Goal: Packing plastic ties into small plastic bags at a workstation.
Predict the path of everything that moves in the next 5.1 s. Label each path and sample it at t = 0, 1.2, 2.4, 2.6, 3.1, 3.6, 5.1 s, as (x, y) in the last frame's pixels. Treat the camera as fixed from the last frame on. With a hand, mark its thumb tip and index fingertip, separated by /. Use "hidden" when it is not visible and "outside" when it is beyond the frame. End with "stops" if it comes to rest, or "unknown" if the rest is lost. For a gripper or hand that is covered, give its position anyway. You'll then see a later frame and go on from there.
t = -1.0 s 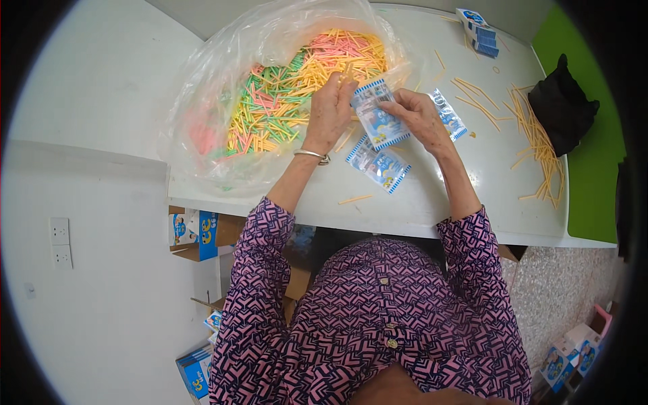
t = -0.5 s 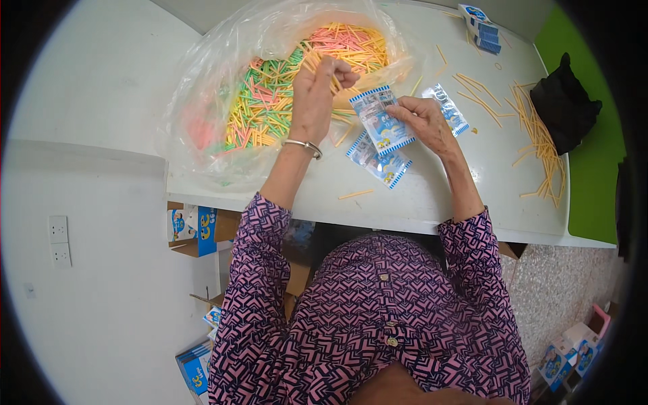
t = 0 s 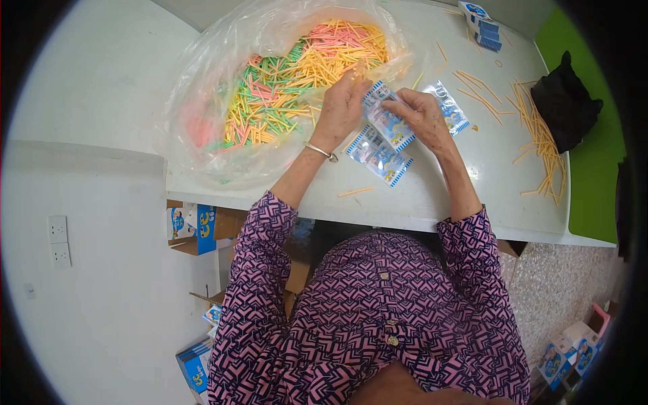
small blue and clear plastic bag: (389, 116) (394, 121) (396, 105) (394, 104) (386, 115) (390, 113) (418, 112)
bunch of yellow plastic ties: (358, 74) (367, 80) (396, 111) (394, 111) (389, 121) (392, 118) (422, 113)
single yellow plastic tie: hidden hidden hidden hidden (371, 82) (392, 92) hidden
left hand: (368, 85)/(365, 89) (381, 86)/(386, 76) (356, 53)/(353, 53) (348, 53)/(347, 52) (361, 83)/(355, 79) (379, 88)/(394, 80) (380, 148)/(383, 122)
right hand: (387, 104)/(392, 112) (394, 107)/(387, 112) (401, 112)/(394, 114) (401, 107)/(393, 114) (393, 118)/(389, 125) (393, 119)/(385, 121) (431, 89)/(429, 81)

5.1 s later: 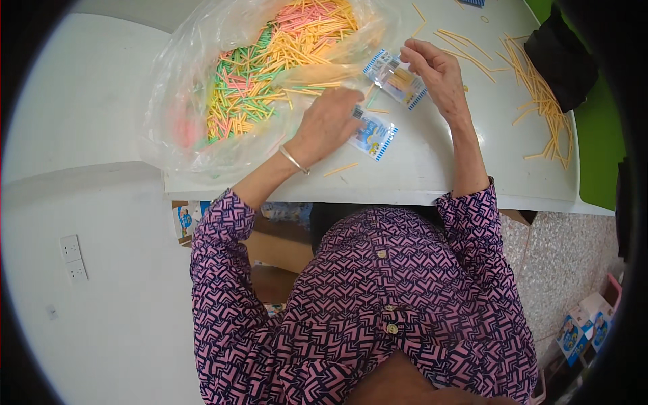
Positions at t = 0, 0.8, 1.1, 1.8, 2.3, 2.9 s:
small blue and clear plastic bag: (396, 79) (383, 67) (383, 67) (383, 67) (383, 67) hidden
small blue and clear plastic bag: (370, 133) (354, 91) (354, 103) (355, 97) (355, 90) (355, 34)
left hand: (361, 122)/(360, 95) (335, 86)/(333, 81) (335, 93)/(335, 85) (334, 36)/(321, 22) (329, 31)/(330, 20) (279, 7)/(285, 11)
right hand: (405, 52)/(404, 45) (365, 97)/(364, 94) (363, 98)/(364, 96) (368, 96)/(383, 102) (368, 89)/(385, 96) (363, 40)/(356, 46)

